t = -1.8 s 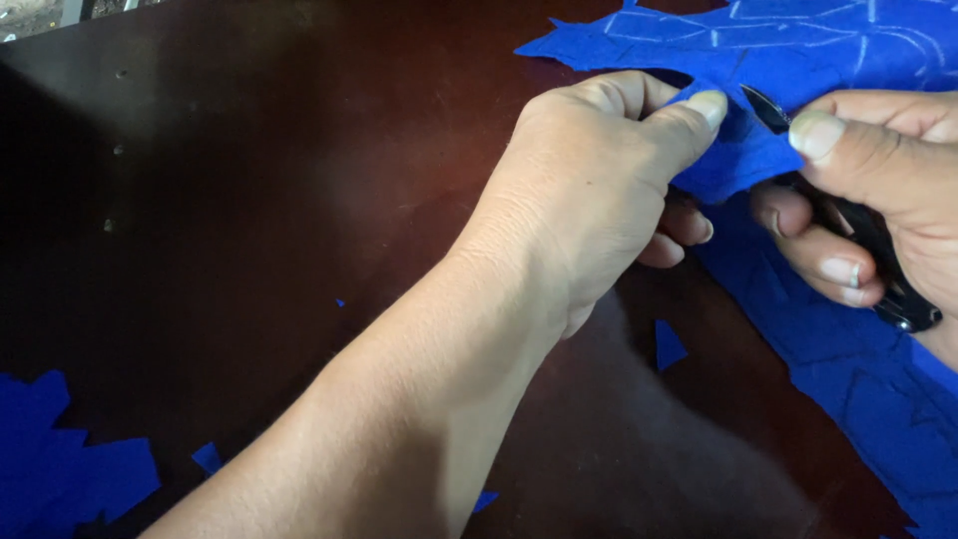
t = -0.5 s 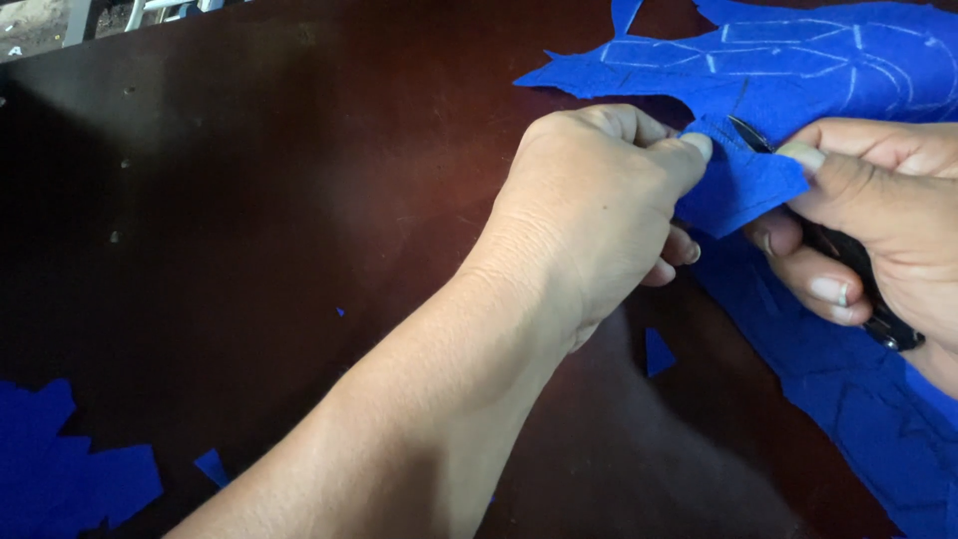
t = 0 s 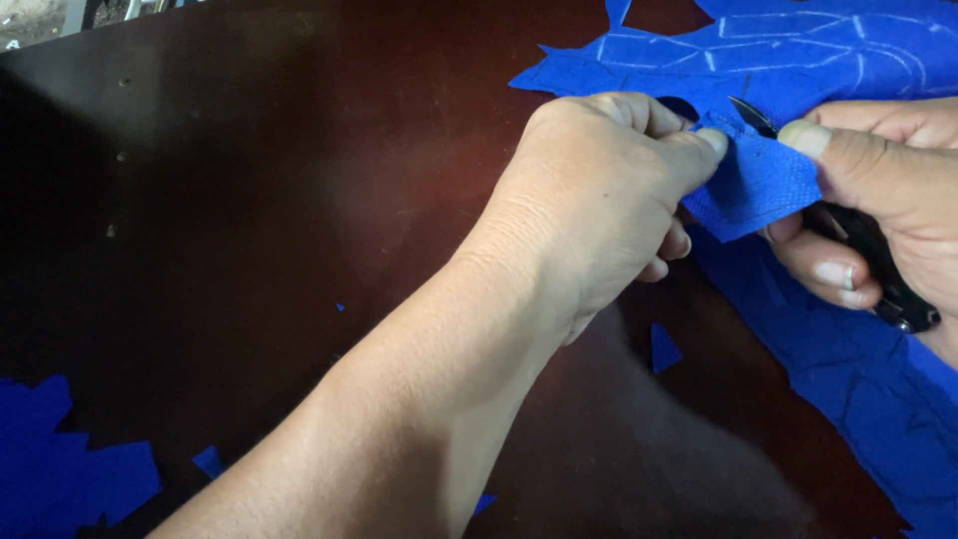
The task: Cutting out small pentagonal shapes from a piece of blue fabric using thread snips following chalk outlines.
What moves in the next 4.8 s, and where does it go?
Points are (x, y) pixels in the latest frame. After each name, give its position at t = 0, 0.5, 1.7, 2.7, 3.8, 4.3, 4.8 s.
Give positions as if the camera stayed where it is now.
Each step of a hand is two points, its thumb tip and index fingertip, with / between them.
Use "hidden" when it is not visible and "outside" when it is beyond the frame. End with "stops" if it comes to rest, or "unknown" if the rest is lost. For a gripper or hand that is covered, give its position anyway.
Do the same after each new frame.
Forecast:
black thread snips: (838, 220) (860, 194) (838, 153) (935, 86) outside outside outside
small blue fabric piece: (751, 177) (746, 175) (741, 179) (758, 168) (823, 178) (832, 148) outside
long chalk-marked blue fabric strip: (853, 307) (853, 310) (813, 281) (748, 220) stops
left hand: (718, 130)/(701, 173) (707, 134)/(705, 166) (708, 127)/(703, 156) (717, 144)/(713, 167) (769, 126)/(785, 75) (773, 84)/(794, 13) (916, 55)/(953, 54)
right hand: (780, 122)/(781, 221) (848, 131)/(796, 184) (773, 108)/(792, 196) outside/(820, 59) outside/(907, 35) outside outside

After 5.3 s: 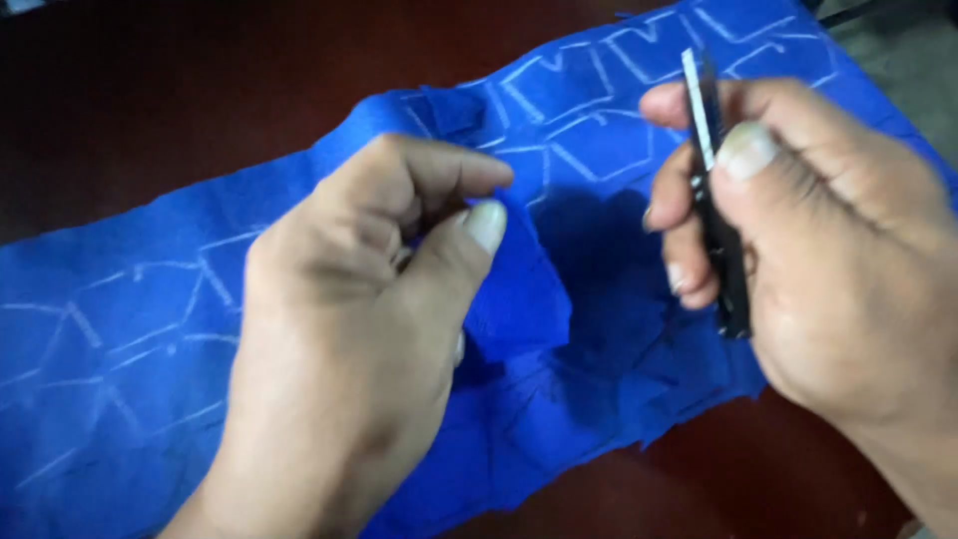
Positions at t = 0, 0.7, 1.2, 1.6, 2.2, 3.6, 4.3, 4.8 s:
black thread snips: (717, 198) (715, 176) (728, 171) (766, 159) (784, 214) (744, 183) (801, 212) (803, 219)
small blue fabric piece: (516, 277) (551, 208) (592, 80) (632, 150) (672, 154) (608, 29) (708, 53) (685, 149)
left hand: (480, 209)/(498, 180) (504, 187)/(495, 161) (582, 104)/(539, 101) (580, 210)/(604, 165) (633, 188)/(620, 180) (589, 78)/(517, 128) (673, 85)/(603, 127) (646, 151)/(608, 168)
right hand: (725, 124)/(658, 102) (701, 123)/(649, 82) (704, 101)/(677, 149) (755, 57)/(723, 119) (793, 146)/(738, 115) (751, 173)/(736, 115) (829, 135)/(766, 149) (825, 147)/(779, 130)

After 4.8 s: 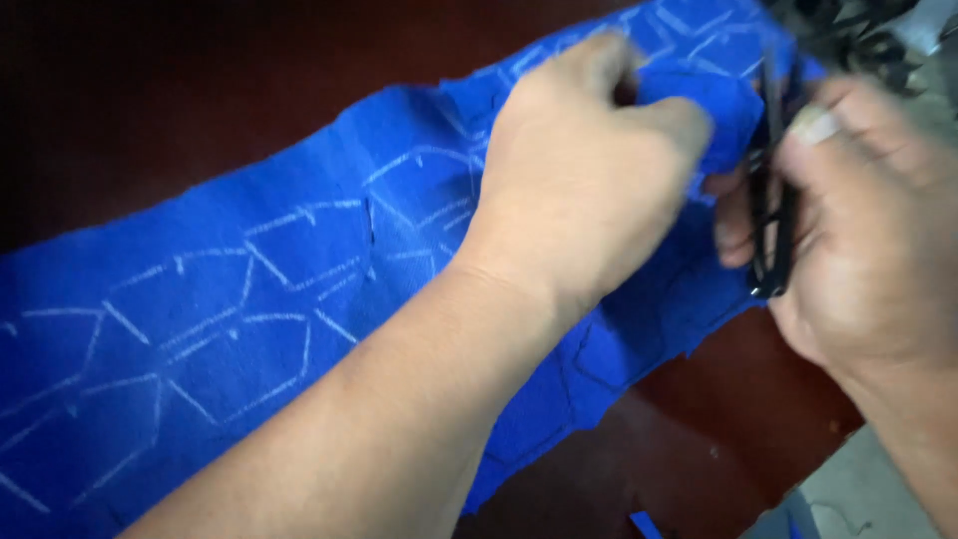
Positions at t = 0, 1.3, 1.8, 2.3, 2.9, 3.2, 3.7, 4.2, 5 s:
black thread snips: (774, 177) (797, 227) (791, 250) (799, 222) (771, 194) (773, 208) (761, 226) stops
small blue fabric piece: (704, 120) (716, 146) (697, 118) (682, 94) (695, 116) (692, 129) (686, 98) (687, 97) (693, 112)
left hand: (670, 124)/(642, 139) (671, 149)/(649, 160) (671, 110)/(649, 136) (666, 92)/(645, 86) (665, 122)/(657, 115) (655, 158)/(667, 113) (678, 99)/(654, 115) (680, 91)/(646, 123) (691, 103)/(658, 129)
right hand: (790, 119)/(748, 111) (805, 170)/(755, 150) (784, 184)/(731, 181) (800, 148)/(737, 147) (793, 122)/(733, 159) (783, 136)/(725, 116) (764, 159)/(706, 160) (750, 159)/(705, 168) (753, 153)/(716, 182)

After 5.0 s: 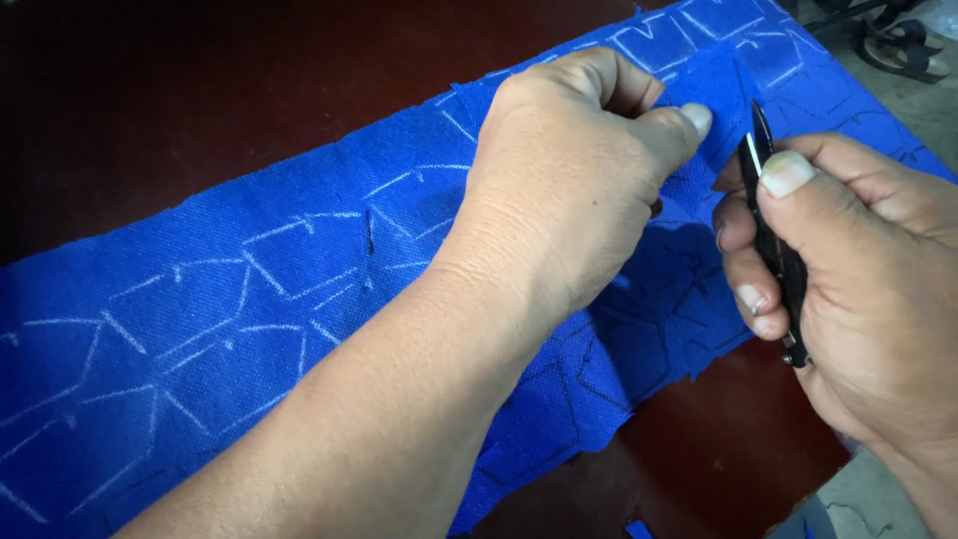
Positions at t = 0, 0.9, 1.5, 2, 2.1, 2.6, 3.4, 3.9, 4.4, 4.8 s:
black thread snips: (775, 240) (778, 237) (777, 237) (777, 236) (777, 237) (777, 236) (777, 231) (793, 220) (828, 207) (825, 208)
small blue fabric piece: (704, 123) (716, 129) (716, 129) (716, 128) (716, 128) (722, 142) (724, 159) (724, 154) (725, 167) (714, 135)
left hand: (702, 113)/(666, 140) (709, 133)/(670, 157) (710, 134)/(670, 154) (711, 129)/(671, 155) (709, 130)/(670, 155) (712, 145)/(679, 172) (725, 160)/(687, 181) (704, 168)/(700, 176) (701, 195)/(683, 198) (724, 164)/(694, 170)
right hand: (768, 164)/(728, 193) (770, 164)/(746, 207) (767, 161)/(744, 201) (766, 165)/(743, 200) (765, 163)/(745, 205) (768, 164)/(750, 195) (768, 163)/(753, 185) (822, 132)/(764, 201) (773, 165)/(780, 142) (742, 187)/(782, 168)

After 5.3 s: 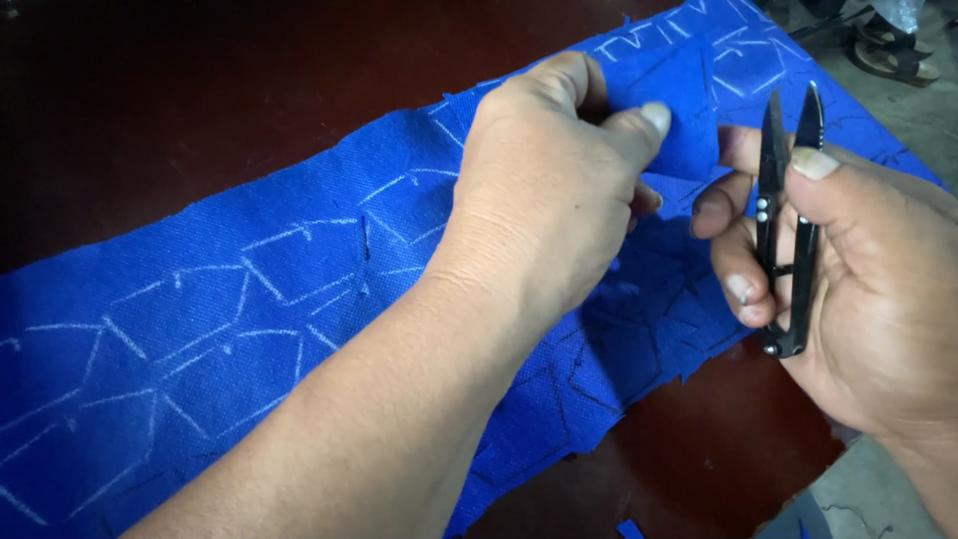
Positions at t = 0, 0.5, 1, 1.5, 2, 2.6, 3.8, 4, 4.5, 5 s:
black thread snips: (787, 220) (759, 228) (756, 234) (757, 230) (759, 230) (758, 227) (760, 226) (761, 226) (765, 222) (794, 209)
small blue fabric piece: (666, 108) (646, 81) (656, 79) (668, 84) (669, 82) (670, 82) (679, 86) (686, 95) (668, 101) (697, 99)
left hand: (659, 108)/(628, 144) (647, 85)/(631, 92) (660, 89)/(638, 93) (678, 108)/(642, 106) (680, 98)/(636, 121) (682, 99)/(631, 124) (697, 105)/(648, 137) (706, 115)/(664, 137) (675, 122)/(654, 133) (690, 125)/(663, 151)
right hand: (797, 154)/(714, 152) (764, 170)/(691, 156) (760, 156)/(693, 183) (752, 151)/(695, 192) (751, 150)/(699, 191) (752, 149)/(704, 184) (755, 148)/(706, 190) (754, 148)/(741, 211) (774, 147)/(752, 211) (732, 173)/(748, 161)

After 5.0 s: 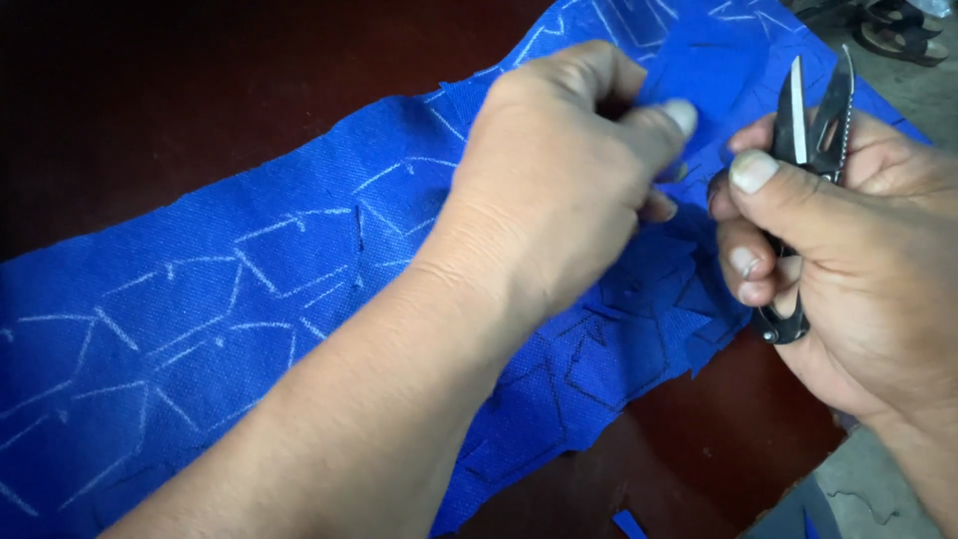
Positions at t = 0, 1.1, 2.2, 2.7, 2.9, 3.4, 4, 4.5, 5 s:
black thread snips: (801, 198) (753, 220) (749, 224) (751, 224) (759, 222) (777, 213) (782, 211) (770, 222) (756, 216)
small blue fabric piece: (700, 82) (667, 54) (701, 48) (703, 46) (689, 43) (691, 116) (679, 77) (672, 86) (670, 93)
left hand: (693, 110)/(665, 137) (641, 89)/(636, 96) (681, 73)/(640, 102) (679, 76)/(647, 103) (668, 71)/(635, 100) (707, 115)/(636, 142) (687, 65)/(600, 139) (666, 74)/(633, 107) (675, 104)/(648, 103)
right hand: (736, 161)/(753, 148) (746, 155)/(666, 159) (723, 158)/(680, 185) (718, 155)/(691, 182) (743, 154)/(692, 175) (706, 191)/(721, 189) (806, 150)/(725, 154) (780, 155)/(699, 169) (753, 137)/(690, 166)

